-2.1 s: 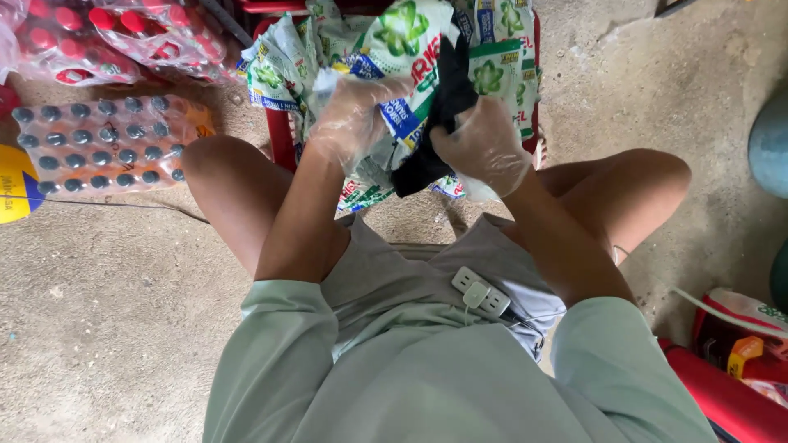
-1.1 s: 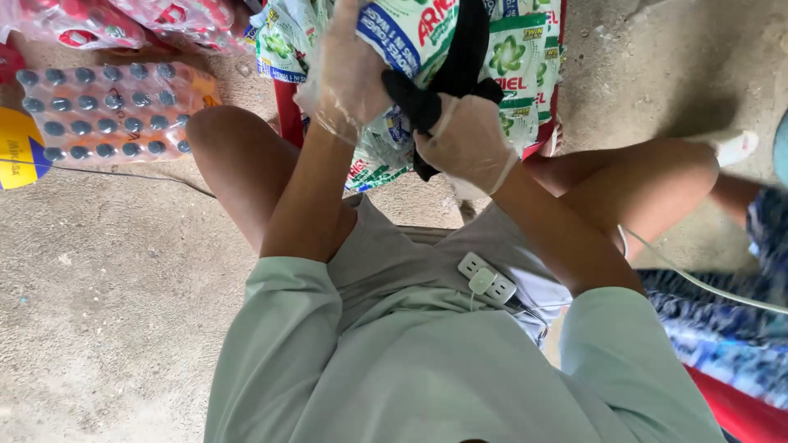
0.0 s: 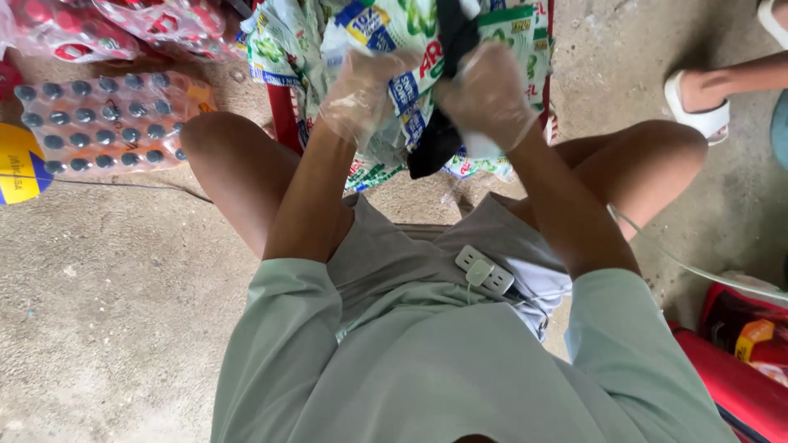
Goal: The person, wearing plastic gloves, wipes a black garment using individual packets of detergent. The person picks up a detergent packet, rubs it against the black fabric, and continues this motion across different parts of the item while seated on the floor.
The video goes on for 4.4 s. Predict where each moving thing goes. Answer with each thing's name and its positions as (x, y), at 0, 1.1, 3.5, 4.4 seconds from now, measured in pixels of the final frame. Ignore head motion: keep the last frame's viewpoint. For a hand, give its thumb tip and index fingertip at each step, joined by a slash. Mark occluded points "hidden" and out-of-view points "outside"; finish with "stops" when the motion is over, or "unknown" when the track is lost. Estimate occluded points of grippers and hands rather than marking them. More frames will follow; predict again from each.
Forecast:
black cloth: (446, 80) (476, 79) (457, 84) (469, 72)
strip of Ariel detergent packets: (400, 62) (407, 61) (408, 74) (421, 65)
left hand: (404, 86)/(406, 54) (384, 67)/outside (401, 51)/(386, 61) (357, 62)/(373, 73)
right hand: (445, 78)/(452, 89) (471, 72)/(469, 64) (468, 88)/(470, 96) (469, 81)/(461, 83)

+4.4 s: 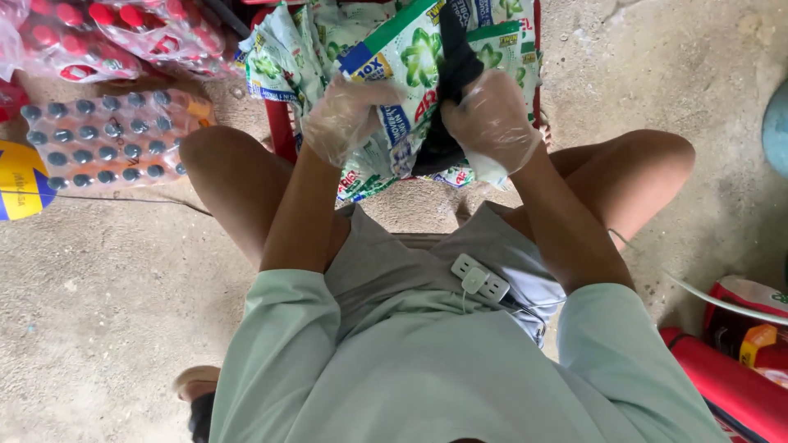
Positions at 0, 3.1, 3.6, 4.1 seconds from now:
black cloth: (451, 86) hidden (453, 70) hidden
strip of Ariel detergent packets: (404, 80) (414, 78) (400, 95) (414, 90)
left hand: (342, 78)/(358, 88) (361, 30)/(416, 22) (358, 36)/(406, 13) (379, 34)/(425, 26)

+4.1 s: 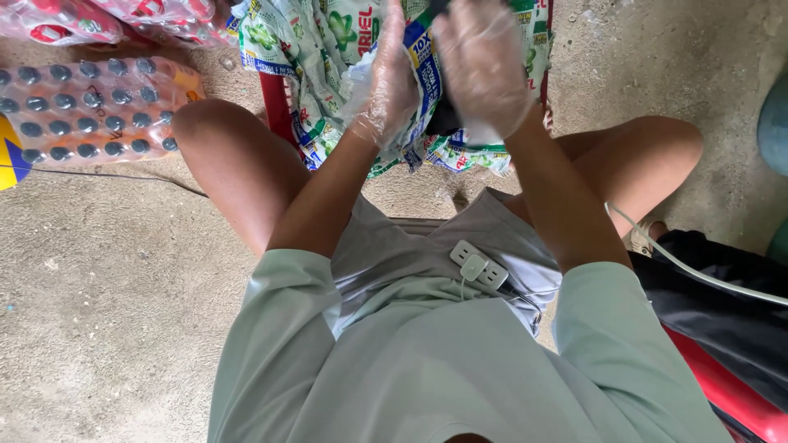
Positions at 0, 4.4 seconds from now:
strip of Ariel detergent packets: (422, 68) (421, 49)
left hand: (387, 3)/outside (362, 1)/outside

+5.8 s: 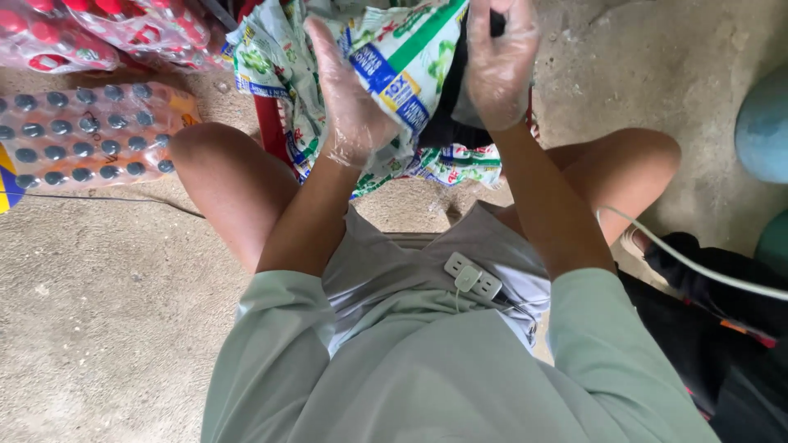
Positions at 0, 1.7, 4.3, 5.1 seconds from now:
black cloth: hidden (467, 133) (497, 32) (520, 31)
strip of Ariel detergent packets: (406, 68) (431, 62) (398, 37) (419, 53)
left hand: (304, 24)/(414, 7) (390, 52)/(440, 75) (399, 58)/(398, 59) (372, 41)/(430, 22)

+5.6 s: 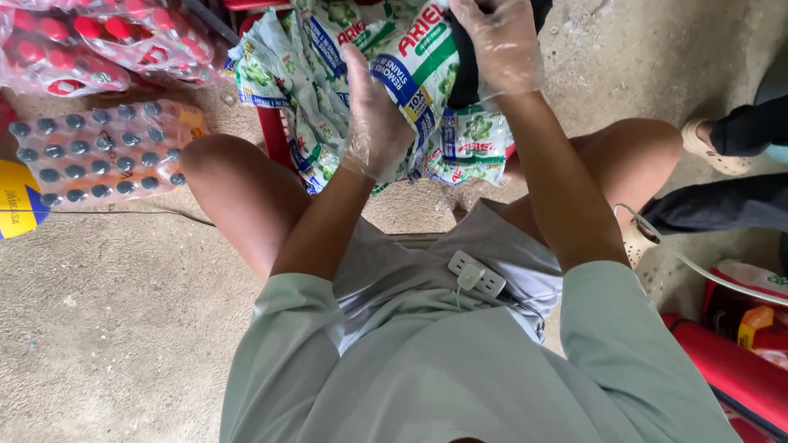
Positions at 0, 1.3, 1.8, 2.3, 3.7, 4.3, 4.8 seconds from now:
black cloth: (474, 49) hidden (498, 25) (464, 39) (511, 29) (495, 38) (483, 45)
strip of Ariel detergent packets: (416, 62) (391, 66) (416, 43) (395, 60) (409, 73) (412, 68) (412, 47)
left hand: (342, 49)/(359, 56) (295, 29)/outside (325, 47)/(357, 24) (306, 29)/(388, 26) (389, 39)/(391, 40) (357, 29)/(423, 34) (347, 29)/(382, 58)

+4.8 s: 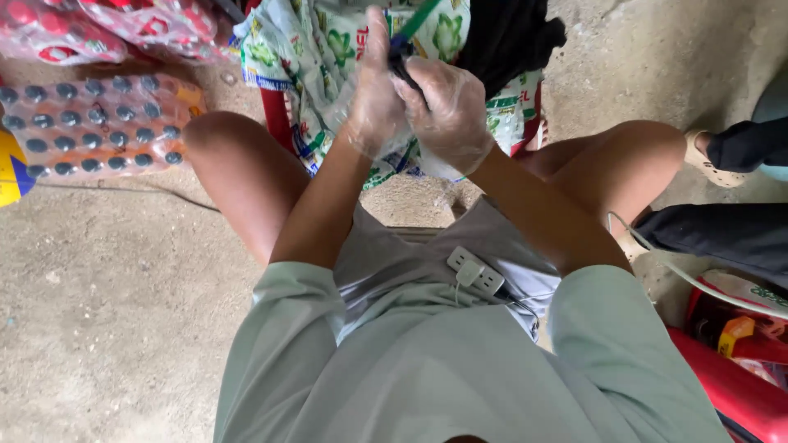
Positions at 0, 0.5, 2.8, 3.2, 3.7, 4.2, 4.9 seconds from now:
black cloth: (505, 39) (505, 47) (533, 31) (520, 28) (544, 36) (514, 17) (528, 11)
strip of Ariel detergent packets: (431, 37) (427, 44) (423, 50) (421, 40) (427, 47) (410, 32) (425, 69)
left hand: (367, 13)/(399, 47) (367, 10)/(417, 35) (346, 14)/(447, 5) (416, 60)/(421, 43) (407, 66)/(432, 21) (392, 48)/outside (443, 106)/(434, 115)
right hand: (405, 71)/(404, 67) (404, 76)/(402, 67) (466, 70)/(466, 22) (443, 49)/(440, 41) (461, 26)/(452, 28) (437, 55)/(442, 37) (453, 27)/outside

